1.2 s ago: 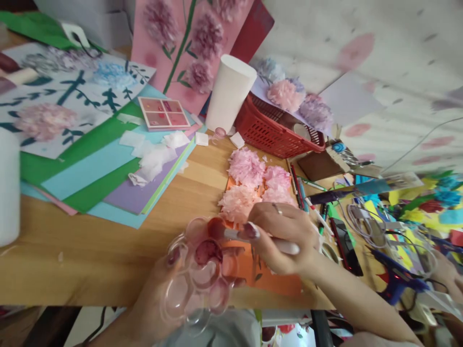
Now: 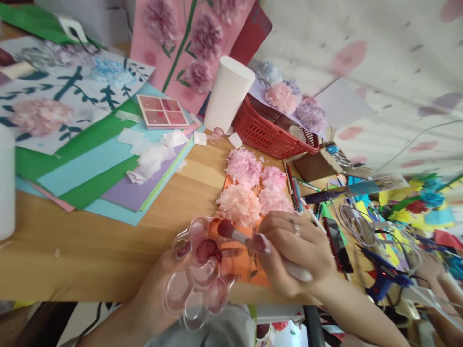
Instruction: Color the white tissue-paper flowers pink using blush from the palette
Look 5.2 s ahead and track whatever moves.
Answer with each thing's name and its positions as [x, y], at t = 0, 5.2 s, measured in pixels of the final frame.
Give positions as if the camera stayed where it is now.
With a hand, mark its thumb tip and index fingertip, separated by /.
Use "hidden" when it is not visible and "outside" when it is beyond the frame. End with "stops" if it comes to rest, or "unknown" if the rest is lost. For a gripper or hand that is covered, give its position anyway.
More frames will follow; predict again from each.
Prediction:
white-handled makeup brush: [263, 250] [314, 277]
right hand: [254, 235]/[264, 266] [310, 253]/[306, 277]

